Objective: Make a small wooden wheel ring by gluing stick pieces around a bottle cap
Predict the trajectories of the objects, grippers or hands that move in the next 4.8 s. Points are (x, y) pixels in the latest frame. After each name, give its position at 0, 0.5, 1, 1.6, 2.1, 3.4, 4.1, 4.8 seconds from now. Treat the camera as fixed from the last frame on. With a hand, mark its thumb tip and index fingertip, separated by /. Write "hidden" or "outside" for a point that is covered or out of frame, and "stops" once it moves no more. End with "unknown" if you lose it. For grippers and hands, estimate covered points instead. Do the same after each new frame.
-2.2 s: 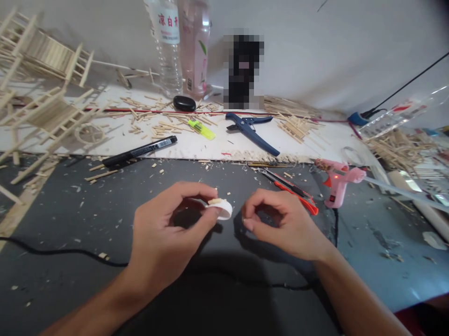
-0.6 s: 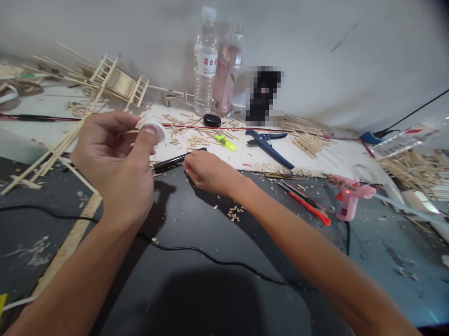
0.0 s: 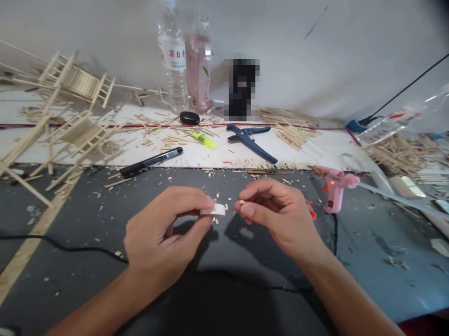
white bottle cap with wooden rim pieces: (215, 210) (220, 217) (222, 219) (221, 223) (222, 221) (221, 223) (227, 231) (228, 230)
small wooden stick piece: (241, 203) (234, 215) (228, 216) (225, 219) (226, 214) (230, 218) hidden hidden
left hand: (206, 210)/(213, 208) (210, 216)/(218, 217) (214, 220)/(223, 219) (215, 222)/(223, 224) (215, 219)/(221, 217) (217, 217)/(220, 192) (233, 228)/(230, 200) (237, 222)/(232, 207)
right hand: (235, 210)/(241, 199) (228, 219)/(234, 213) (221, 225)/(230, 217) (223, 224)/(228, 216) (225, 222)/(226, 214) (240, 201)/(244, 214) (258, 181)/(264, 206) (325, 186)/(330, 188)

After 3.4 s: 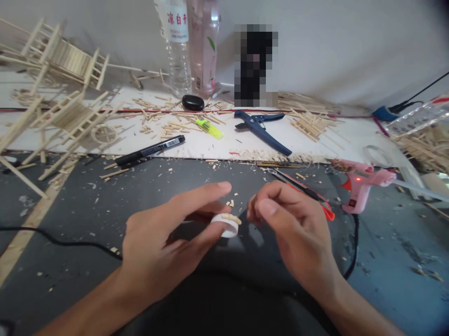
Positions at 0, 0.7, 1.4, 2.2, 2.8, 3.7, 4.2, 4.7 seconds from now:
white bottle cap with wooden rim pieces: (226, 225) (233, 234) (235, 234) (236, 229) (225, 215) (225, 213) (225, 213) (219, 206)
pink hot glue gun: (362, 181) (362, 181) (368, 180) (337, 196) (303, 213) hidden hidden (330, 186)
left hand: (222, 217)/(226, 189) (241, 231)/(237, 197) (246, 225)/(239, 205) (244, 223)/(240, 208) (230, 208)/(229, 202) (228, 202)/(229, 200) (226, 201)/(228, 201) (220, 197)/(220, 196)
right hand: (251, 200)/(254, 215) (274, 176)/(278, 206) (346, 182)/(350, 185) unknown

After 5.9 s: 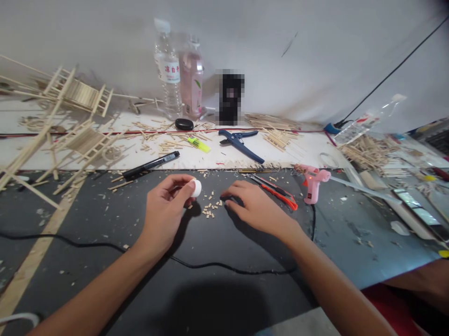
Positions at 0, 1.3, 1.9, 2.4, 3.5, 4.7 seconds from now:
white bottle cap with wooden rim pieces: (195, 188) (212, 207) (213, 206) (214, 210) (216, 210) (220, 217)
small wooden stick piece: hidden (231, 192) (229, 195) (219, 204) (220, 203) (224, 210)
left hand: (197, 183)/(194, 182) (206, 203)/(208, 197) (209, 206)/(212, 203) (210, 210)/(216, 206) (210, 206)/(217, 201) (215, 209)/(220, 210)
right hand: (229, 201)/(221, 201) (230, 193)/(233, 191) (227, 194)/(227, 196) (219, 204)/(220, 204) (222, 207)/(221, 203) (228, 198)/(225, 197)

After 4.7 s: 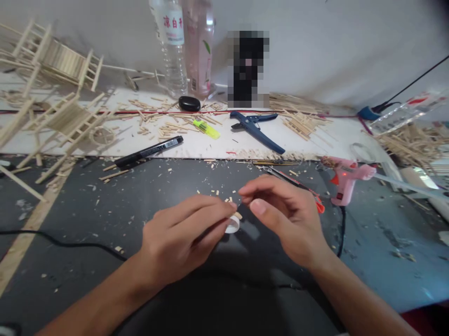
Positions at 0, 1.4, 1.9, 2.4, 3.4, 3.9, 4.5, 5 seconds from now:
white bottle cap with wooden rim pieces: (232, 224) (231, 228) (232, 224) (227, 209) (232, 215) (233, 216) (230, 215) (226, 207)
pink hot glue gun: (347, 176) (347, 176) (355, 172) (335, 186) hidden hidden hidden hidden
left hand: (225, 213)/(234, 215) (224, 213)/(239, 205) (229, 214)/(238, 208) (226, 203)/(228, 197) (230, 208)/(232, 203) (231, 208)/(235, 204) (229, 207)/(231, 202) (228, 200)/(224, 199)
right hand: (246, 201)/(240, 199) (350, 187)/(351, 198) (331, 175)/(341, 191) (316, 190)/(301, 197) unknown

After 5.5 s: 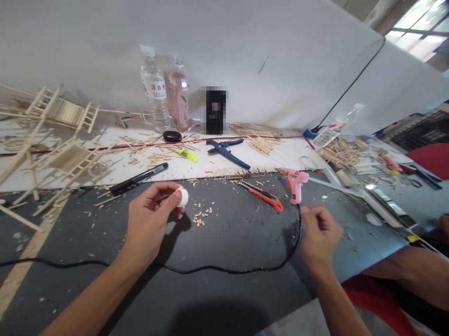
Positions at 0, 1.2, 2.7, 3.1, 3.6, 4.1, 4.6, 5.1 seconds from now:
white bottle cap with wooden rim pieces: (182, 197) (199, 210) (205, 222) stops
left hand: (184, 191)/(180, 190) (197, 203)/(196, 203) (198, 221)/(207, 215) (198, 220)/(209, 217) (200, 221)/(208, 215) (203, 216)/(206, 212) (207, 214)/(207, 213) (208, 214)/(210, 215)
right hand: (304, 202)/(300, 216) (218, 212)/(219, 214) (209, 230)/(213, 215) (209, 228)/(213, 215) (209, 230)/(213, 217) (213, 215)/(214, 212) (209, 222)/(214, 214) (209, 221)/(212, 215)

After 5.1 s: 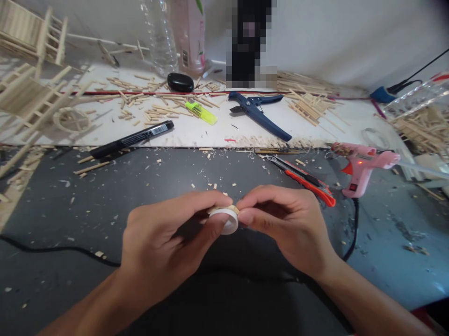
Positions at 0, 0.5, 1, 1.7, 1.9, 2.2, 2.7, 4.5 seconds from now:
white bottle cap with wooden rim pieces: (224, 220) (221, 210) (217, 203) (223, 214) (227, 217) (225, 212) (221, 202) (226, 207)
pink hot glue gun: (365, 164) (365, 164) (365, 164) (369, 161) (377, 165) (419, 168) (302, 198) (293, 212)
small wooden stick piece: (236, 210) (232, 200) hidden hidden hidden hidden hidden hidden
left hand: (229, 207)/(230, 207) (219, 200)/(218, 193) (223, 195)/(222, 178) (226, 205)/(226, 191) (228, 207)/(227, 194) (229, 200)/(220, 183) (223, 196)/(219, 184) (225, 198)/(228, 195)
right hand: (230, 221)/(237, 212) (230, 219)/(237, 197) (301, 215)/(303, 225) (344, 163)/(342, 176) (352, 165)/(356, 179) (373, 166)/(351, 174) (289, 211)/(269, 215) (270, 225)/(280, 233)

